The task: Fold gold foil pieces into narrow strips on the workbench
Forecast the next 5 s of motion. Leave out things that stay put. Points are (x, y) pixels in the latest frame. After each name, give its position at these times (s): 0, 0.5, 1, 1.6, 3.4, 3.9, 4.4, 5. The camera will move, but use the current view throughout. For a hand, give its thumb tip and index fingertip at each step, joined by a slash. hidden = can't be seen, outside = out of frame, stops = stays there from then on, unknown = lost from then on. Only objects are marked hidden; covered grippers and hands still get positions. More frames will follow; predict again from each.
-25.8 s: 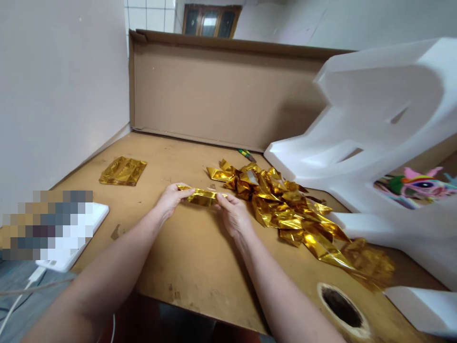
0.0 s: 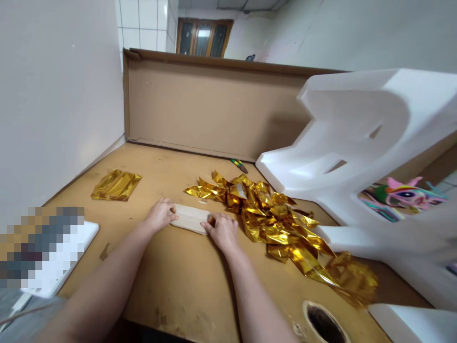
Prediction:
left hand: (175, 217)/(175, 215) (171, 214)/(178, 198) (170, 214)/(180, 206) (187, 225)/(187, 218) unknown
right hand: (203, 221)/(207, 224) (206, 222)/(205, 201) (207, 222)/(203, 213) (203, 226)/(197, 223) (210, 228)/(206, 220) (209, 226)/(206, 218) (185, 232)/(187, 218) (189, 233)/(193, 216)

